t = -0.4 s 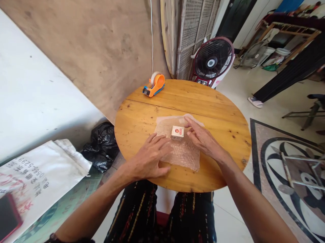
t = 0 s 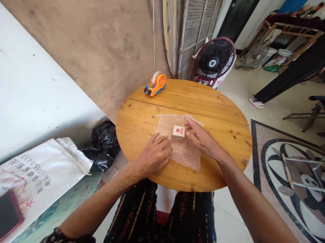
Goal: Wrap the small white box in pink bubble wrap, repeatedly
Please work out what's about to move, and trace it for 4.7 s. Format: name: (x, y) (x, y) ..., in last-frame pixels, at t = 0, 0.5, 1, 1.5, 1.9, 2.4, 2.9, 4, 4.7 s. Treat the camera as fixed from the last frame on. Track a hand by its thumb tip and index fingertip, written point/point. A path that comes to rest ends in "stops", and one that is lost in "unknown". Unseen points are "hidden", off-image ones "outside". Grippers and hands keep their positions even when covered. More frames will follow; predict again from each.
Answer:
pink bubble wrap sheet: (180, 143) (180, 136) (182, 136) (184, 133) (183, 133) (182, 133) (181, 131) (175, 131) (176, 132)
left hand: (168, 154)/(172, 153) (172, 145)/(175, 144) (174, 139)/(176, 139) (176, 132)/(177, 131) (176, 131)/(176, 131) (175, 131)/(175, 131) (175, 130)/(174, 132) (162, 128)/(160, 127) (162, 131)/(157, 132)
right hand: (189, 132)/(184, 116) (183, 138)/(180, 122) (184, 139)/(181, 133) (189, 135)/(186, 131) (189, 132)/(191, 136) (189, 132)/(190, 134) (188, 132)/(184, 131) (180, 138)/(177, 134) (180, 138)/(177, 134)

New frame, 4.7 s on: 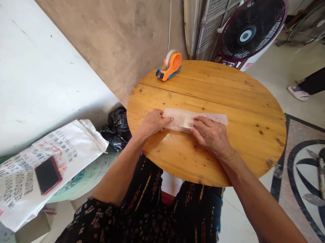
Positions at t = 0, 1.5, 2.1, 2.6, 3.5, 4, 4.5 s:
pink bubble wrap sheet: (189, 121) (191, 117) (191, 118) (192, 114) (192, 110) (194, 114) (201, 123)
left hand: (173, 118)/(167, 119) (180, 118)/(177, 120) (182, 115)/(180, 118) (186, 116)/(186, 117) (184, 127)/(193, 125) (189, 127)/(194, 130) (187, 129)/(196, 131)
right hand: (193, 128)/(189, 124) (193, 128)/(189, 125) (192, 128)/(190, 125) (192, 128)/(190, 126) (194, 128)/(190, 126) (196, 129)/(194, 123) (216, 130)/(213, 127)

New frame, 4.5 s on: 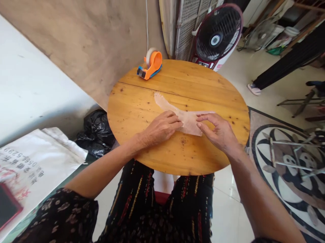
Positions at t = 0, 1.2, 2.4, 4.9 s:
pink bubble wrap sheet: (186, 119) (187, 120) (184, 111) (180, 110)
left hand: (173, 126)/(182, 127) (179, 127)/(181, 129) (175, 124)/(189, 117) unknown
right hand: (199, 124)/(197, 122) (193, 123)/(194, 120) (185, 113)/(190, 107) (183, 124)/(174, 112)

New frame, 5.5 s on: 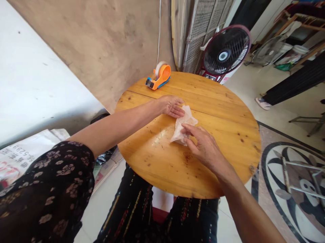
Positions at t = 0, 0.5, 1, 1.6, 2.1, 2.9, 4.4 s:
left hand: (183, 104)/(183, 106) (178, 127)/(182, 121) (185, 137)/(185, 124) (182, 135)/(187, 128) (182, 134)/(187, 130) stops
right hand: (189, 139)/(180, 127) (188, 139)/(181, 125) (191, 139)/(185, 122) (193, 137)/(188, 126) (203, 110)/(201, 108) (189, 112)/(183, 112) (189, 111)/(189, 113)

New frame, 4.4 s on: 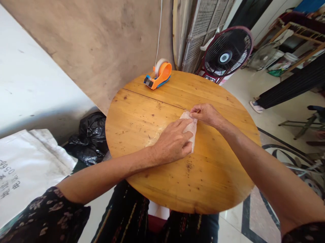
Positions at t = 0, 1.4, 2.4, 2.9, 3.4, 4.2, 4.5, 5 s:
pink bubble wrap sheet: (190, 127) (189, 127) (189, 128) (190, 127) (189, 127) (193, 134) (190, 140) (184, 147)
left hand: (188, 142)/(190, 139) (189, 142)/(191, 137) (188, 142)/(192, 137) (190, 141)/(193, 139) (189, 140)/(188, 142) (188, 141)/(187, 139) (185, 145)/(187, 142) (180, 146)/(180, 144)
right hand: (191, 115)/(191, 116) (190, 111)/(188, 110) (189, 114)/(188, 109) (189, 115)/(189, 109) (188, 115)/(188, 109) (197, 125)/(193, 116) (193, 136)/(190, 126) (189, 148)/(186, 135)

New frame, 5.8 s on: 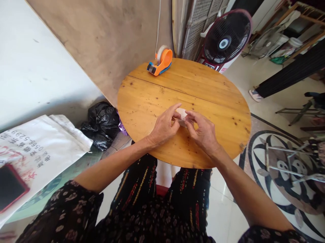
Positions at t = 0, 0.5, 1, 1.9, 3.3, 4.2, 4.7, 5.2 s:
pink bubble wrap sheet: (182, 116) (186, 118) (189, 120) (186, 115) (186, 113) stops
left hand: (175, 121)/(181, 105) (177, 123)/(183, 120) (179, 124)/(185, 123) (177, 115)/(187, 111) (187, 111)/(187, 100) stops
right hand: (188, 122)/(184, 113) (188, 131)/(182, 120) (200, 134)/(196, 121) (192, 118)/(189, 111) (189, 110)/(186, 112) (190, 106)/(189, 100) (190, 102)/(189, 102) (189, 99)/(189, 104)

